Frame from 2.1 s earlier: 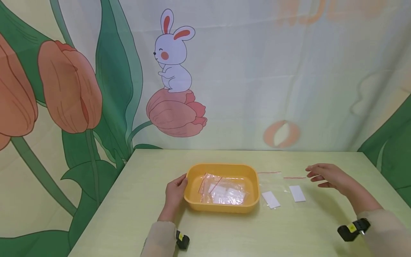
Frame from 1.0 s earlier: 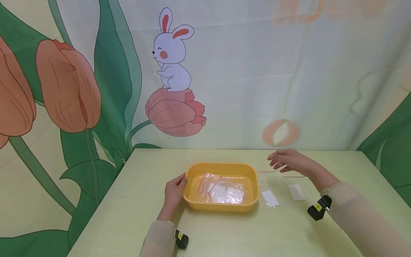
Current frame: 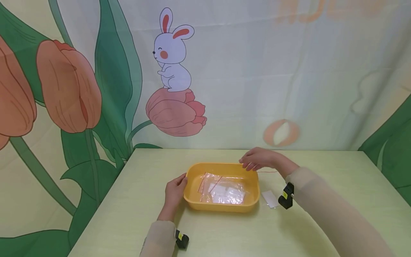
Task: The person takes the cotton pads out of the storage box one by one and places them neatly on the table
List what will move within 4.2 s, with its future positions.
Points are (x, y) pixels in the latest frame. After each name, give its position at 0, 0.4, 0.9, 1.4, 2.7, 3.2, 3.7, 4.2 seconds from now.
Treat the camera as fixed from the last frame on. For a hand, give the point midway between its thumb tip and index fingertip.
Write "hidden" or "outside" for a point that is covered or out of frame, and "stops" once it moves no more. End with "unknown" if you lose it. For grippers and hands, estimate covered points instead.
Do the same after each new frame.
clear zip bag with white cotton pad: (222, 189) (222, 189) (222, 189) (222, 189) (222, 190) (220, 189) (222, 182) (227, 174)
right hand: (232, 159) (226, 164) (221, 168) (221, 173) (221, 176) (218, 170) (218, 165) (222, 161)

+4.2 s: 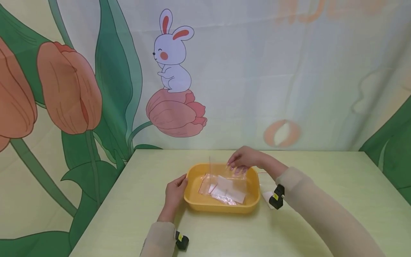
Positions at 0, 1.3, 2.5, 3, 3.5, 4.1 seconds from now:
clear zip bag with white cotton pad: (227, 175) (247, 169) (285, 171) (301, 178) (316, 182) (326, 186)
right hand: (222, 162) (246, 154) (284, 159) (295, 164) (309, 167) (321, 174)

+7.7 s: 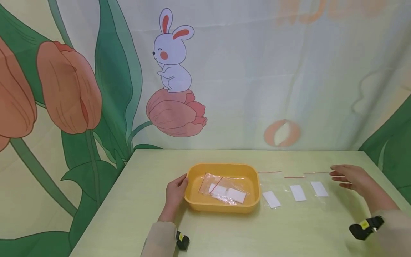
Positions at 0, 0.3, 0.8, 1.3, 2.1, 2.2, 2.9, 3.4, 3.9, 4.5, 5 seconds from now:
right hand: (314, 163) (303, 157) (278, 150) (256, 150) (234, 154) (232, 156) (224, 165) (223, 170) (221, 174) stops

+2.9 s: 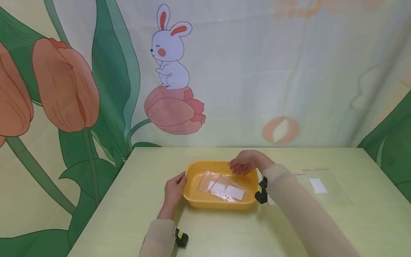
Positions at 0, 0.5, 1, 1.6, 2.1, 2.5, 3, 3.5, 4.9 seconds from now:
clear zip bag with white cotton pad: (230, 190) (230, 190) (230, 190) (229, 190) (229, 189) (228, 188) (227, 184) (225, 180) (235, 171)
right hand: (223, 163) (222, 168) (220, 172) (222, 177) (222, 174) (220, 172) (220, 169) (218, 165) (232, 155)

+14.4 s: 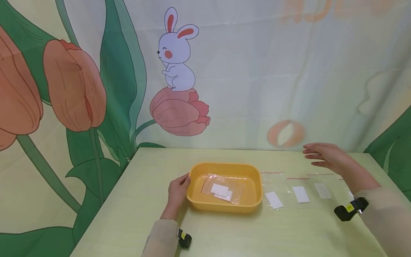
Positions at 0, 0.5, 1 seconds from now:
right hand: (289, 145) (268, 140) (247, 146)

